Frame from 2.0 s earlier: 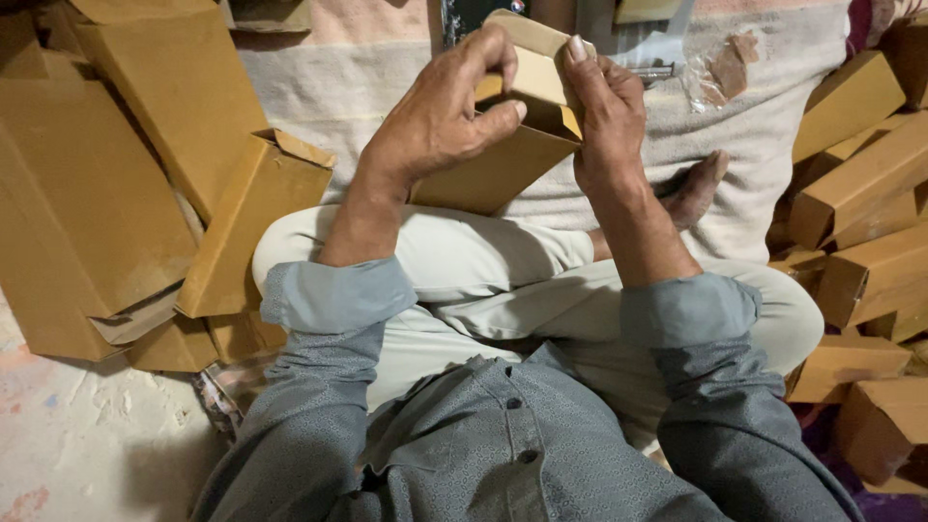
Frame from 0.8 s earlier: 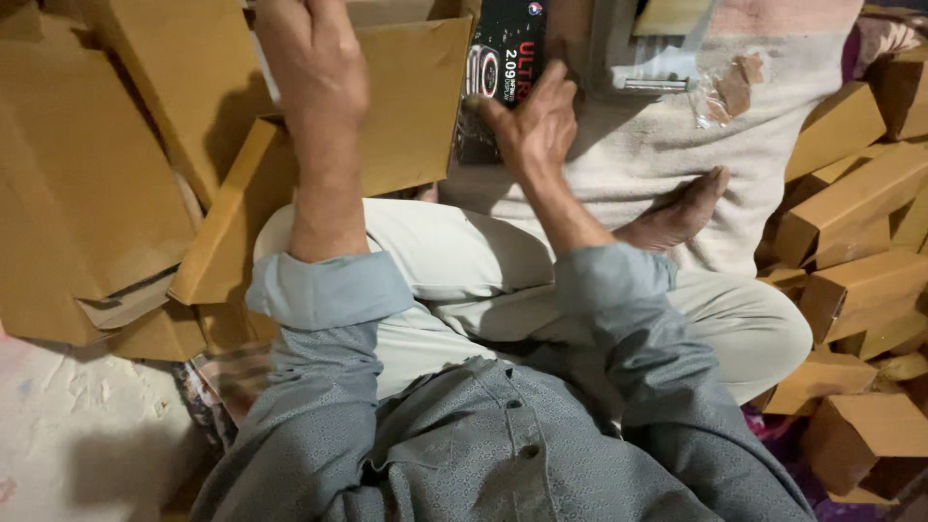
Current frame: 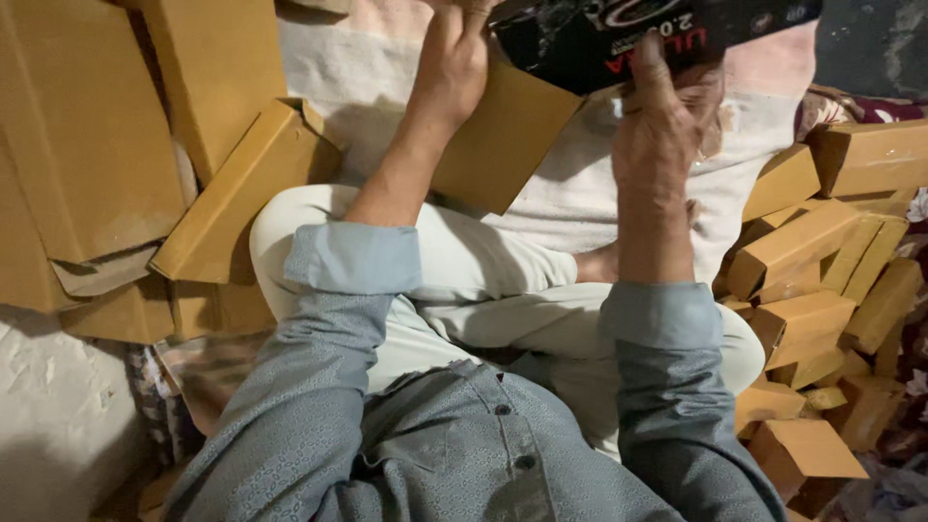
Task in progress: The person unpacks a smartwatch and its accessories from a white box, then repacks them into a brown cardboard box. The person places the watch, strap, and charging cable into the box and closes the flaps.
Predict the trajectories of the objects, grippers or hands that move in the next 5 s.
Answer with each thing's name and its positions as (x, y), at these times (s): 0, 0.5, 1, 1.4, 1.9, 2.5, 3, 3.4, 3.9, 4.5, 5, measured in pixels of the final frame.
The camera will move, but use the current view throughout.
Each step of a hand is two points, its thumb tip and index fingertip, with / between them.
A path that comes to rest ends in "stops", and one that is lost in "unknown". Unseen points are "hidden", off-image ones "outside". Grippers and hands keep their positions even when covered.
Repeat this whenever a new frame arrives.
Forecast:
small brown cardboard box: (500, 138) (504, 148) (494, 142) (495, 154) (507, 155) (499, 152) (502, 155) (506, 157) (508, 154) (523, 161) (515, 161)
black printed smartwatch box: (638, 32) (582, 48) (519, 61) (532, 78) (524, 86) (501, 82) (512, 85) (518, 100) (533, 103) (540, 119) (538, 115)
left hand: outside (507, 21)/(517, 35) (477, 0)/(500, 26) (511, 42)/(507, 48) (490, 20)/(508, 60) (464, 10)/(500, 53) (484, 20)/(508, 56) (479, 17)/(510, 68) (503, 82)/(514, 63) (518, 101)/(513, 82) (509, 96)/(499, 79)
right hand: (657, 43)/(691, 15) (586, 70)/outside (520, 102)/(545, 52) (528, 119)/(554, 70) (552, 94)/(569, 80) (532, 83)/(531, 68) (542, 91)/(536, 71) (537, 77)/(543, 72) (571, 102)/(595, 73) (570, 121)/(561, 96) (567, 121)/(589, 100)

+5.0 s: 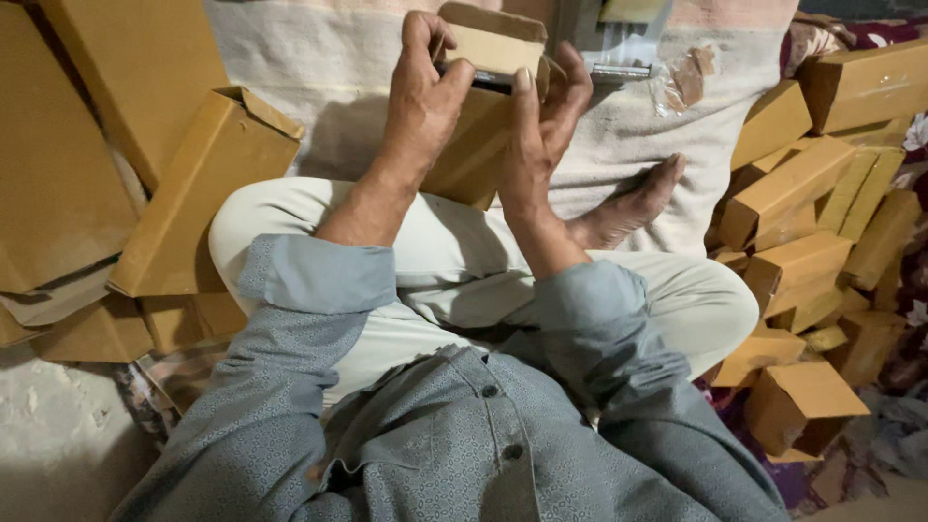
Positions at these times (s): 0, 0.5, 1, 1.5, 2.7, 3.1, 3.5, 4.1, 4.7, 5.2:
small brown cardboard box: (476, 133) (476, 135) (463, 125) (463, 121) (490, 134) (499, 148) (498, 147) (498, 142) (491, 133) (466, 53)
strip of clear tape: hidden hidden hidden hidden hidden hidden (639, 35) (616, 87) (578, 125) (539, 45)
left hand: (462, 61)/(449, 42) (469, 66)/(485, 73) (450, 42)/(450, 4) (461, 22)/(462, 24) (514, 84)/(513, 52) (543, 102)/(553, 76) (538, 99)/(547, 70) (544, 90)/(550, 60) (527, 71)/(528, 37) (467, 28)/(455, 8)
right hand: (527, 85)/(550, 58) (538, 88)/(524, 93) (526, 51)/(544, 20) (507, 32)/(509, 27) (584, 126)/(603, 104) (623, 38)/(621, 56) (644, 29)/(645, 64) (611, 111)/(602, 134) (577, 137)/(568, 158) (539, 71)/(527, 103)

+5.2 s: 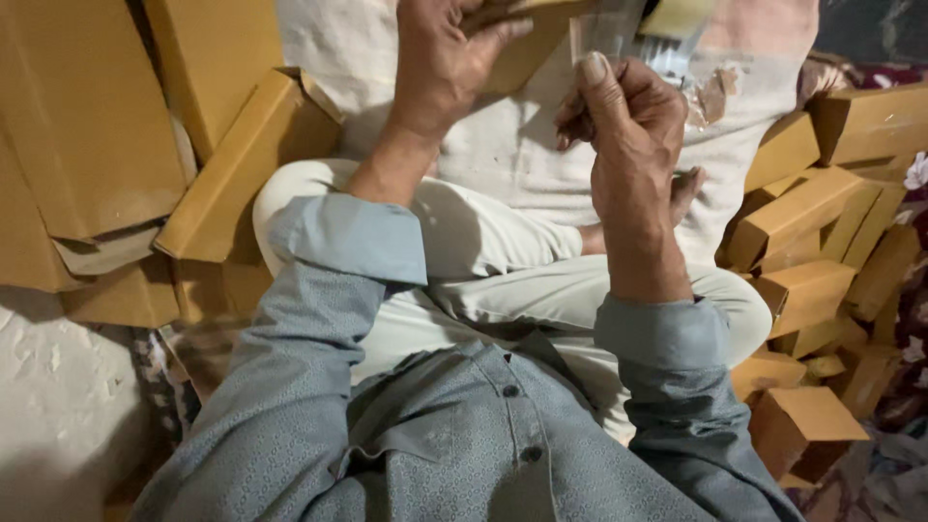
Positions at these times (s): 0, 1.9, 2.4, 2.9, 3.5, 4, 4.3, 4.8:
small brown cardboard box: (522, 43) (530, 93) (535, 87) (539, 82) (526, 86) (497, 44) (492, 59) (502, 18)
right hand: (596, 60)/(579, 92) (551, 59)/(554, 72) (509, 170)/(517, 189) (570, 136)/(565, 127) (593, 96)/(577, 97) (570, 43)/(567, 73) (520, 60)/(573, 16) (496, 23)/outside

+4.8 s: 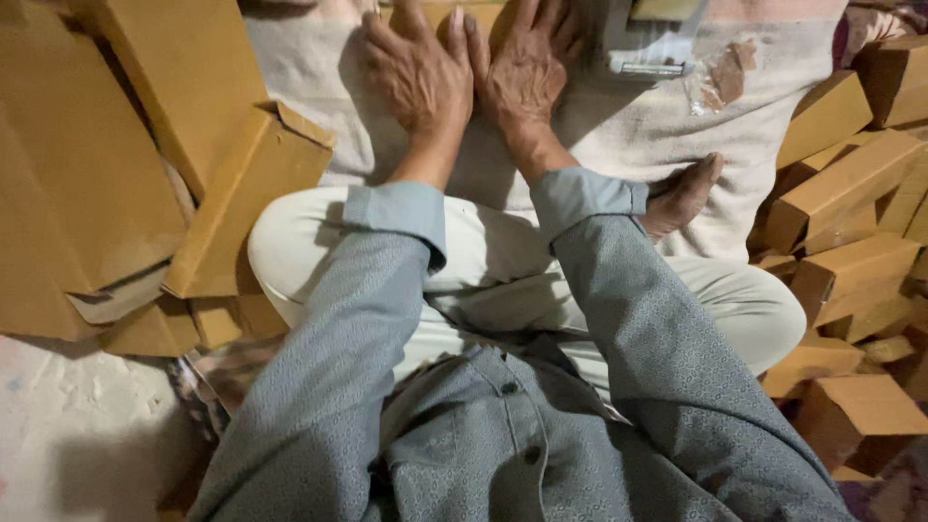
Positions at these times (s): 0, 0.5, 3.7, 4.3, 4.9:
small brown cardboard box: (476, 22) (471, 58) (477, 55) (482, 53) (470, 60)
left hand: (454, 16)/outside (449, 13)/(418, 26) (446, 15)/(420, 18) (445, 22)/(416, 16) (449, 113)/(434, 18)
right hand: (471, 27)/outside (479, 16)/(525, 7) (504, 4)/(522, 8) (533, 33)/outside (507, 114)/(517, 21)

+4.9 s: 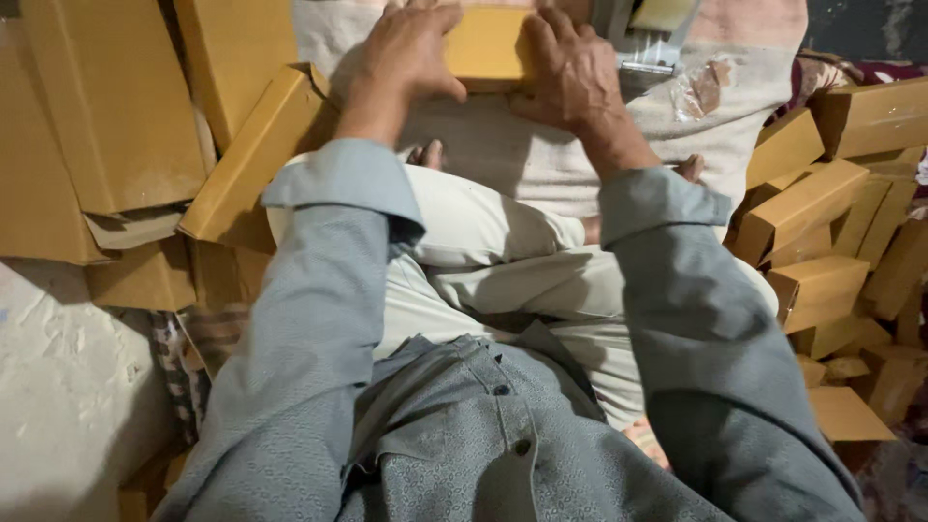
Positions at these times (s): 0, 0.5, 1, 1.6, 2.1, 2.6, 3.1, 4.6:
small brown cardboard box: (486, 46) (482, 10) (471, 33) (488, 39) (471, 46) (478, 43) (468, 43) (469, 15)
left hand: (462, 95)/(456, 7) outside outside (493, 33)/outside outside outside (475, 68)/outside outside
right hand: (515, 100)/(532, 14) outside (493, 8)/outside (476, 81)/outside (463, 66)/outside unknown

